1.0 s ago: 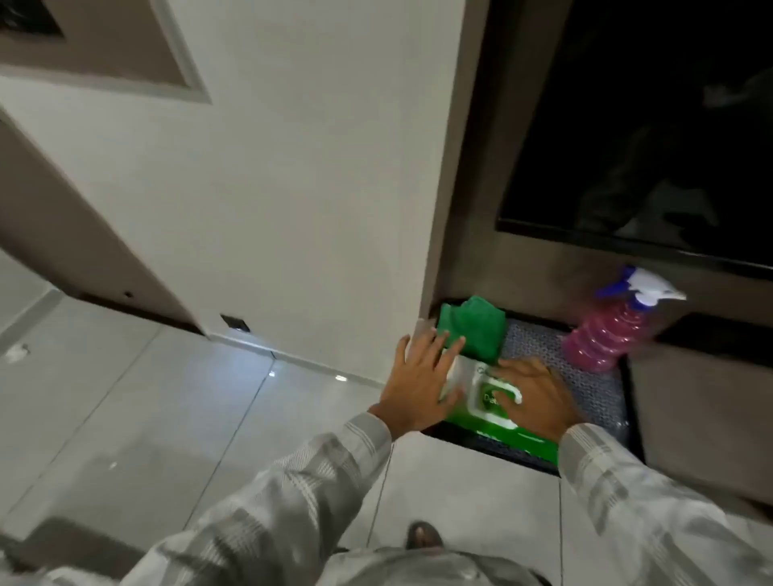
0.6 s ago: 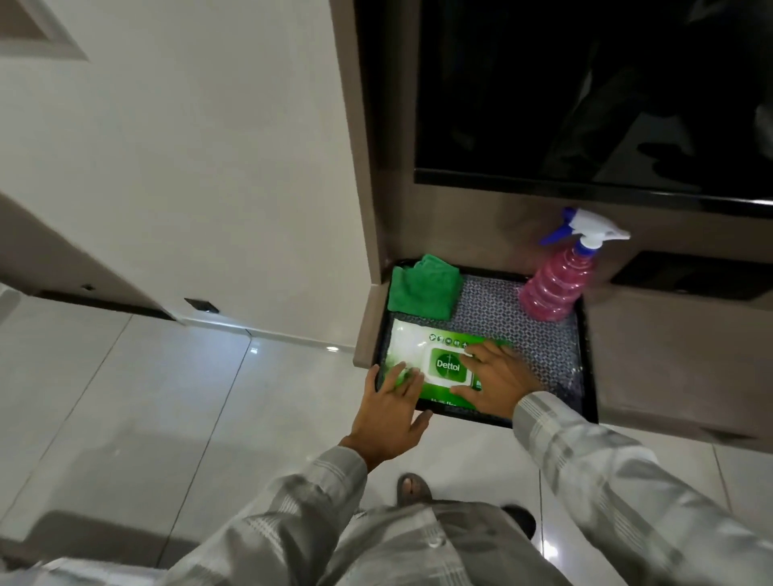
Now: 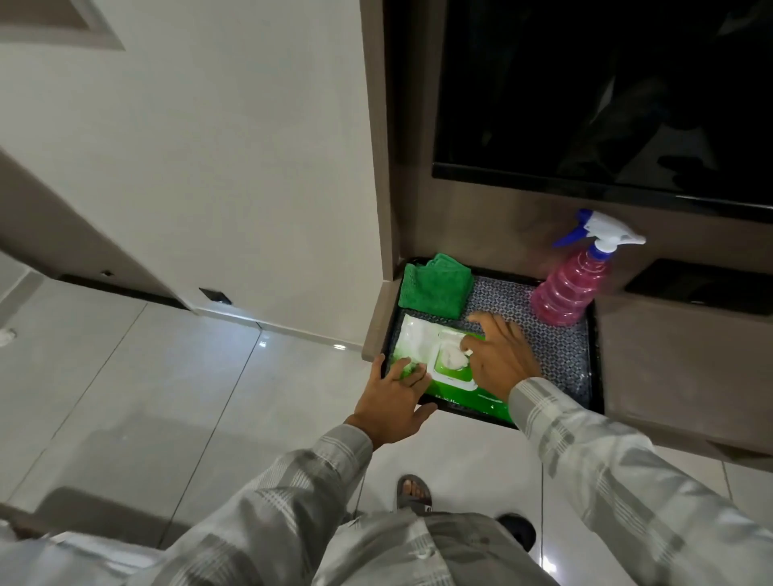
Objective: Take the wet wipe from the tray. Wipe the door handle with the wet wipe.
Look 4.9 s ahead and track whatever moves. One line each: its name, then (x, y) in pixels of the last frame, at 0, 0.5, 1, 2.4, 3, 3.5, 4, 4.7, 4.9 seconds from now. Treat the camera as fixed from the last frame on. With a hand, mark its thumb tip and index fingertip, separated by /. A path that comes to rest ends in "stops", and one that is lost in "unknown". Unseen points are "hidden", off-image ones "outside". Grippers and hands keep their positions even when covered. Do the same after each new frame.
white wet wipe: (454, 358) (456, 365) (451, 389) outside outside outside outside outside outside
flip lid of green Dettol wipes pack: (476, 361) (480, 366) (454, 365) hidden hidden hidden hidden hidden hidden
left hand: (434, 402)/(426, 373) (437, 401)/(427, 375) (406, 402)/(433, 372) outside outside outside outside outside outside
right hand: (480, 362)/(471, 353) (469, 370)/(468, 369) (473, 374)/(477, 380) outside outside outside outside outside outside

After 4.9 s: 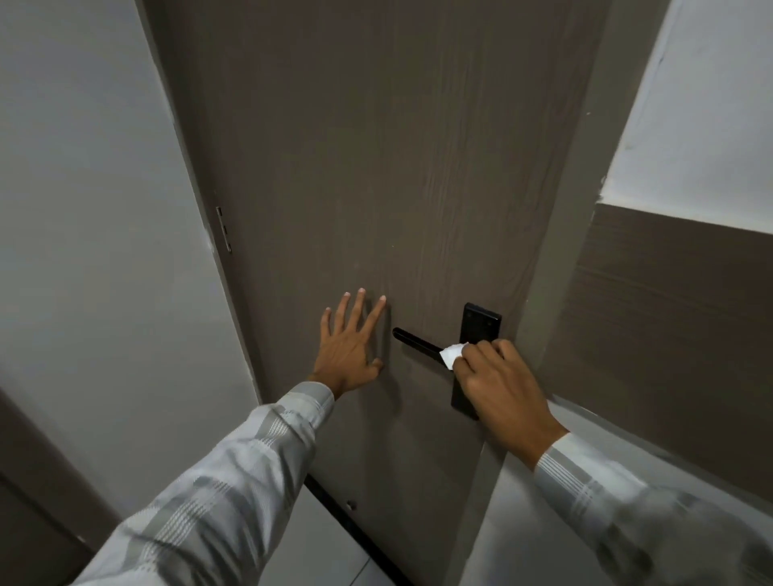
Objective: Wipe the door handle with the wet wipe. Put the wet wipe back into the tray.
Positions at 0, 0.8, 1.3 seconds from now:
white wet wipe: (453, 355) outside hidden
left hand: (381, 365)/(380, 299) outside unknown
right hand: (486, 403)/(471, 370) outside unknown

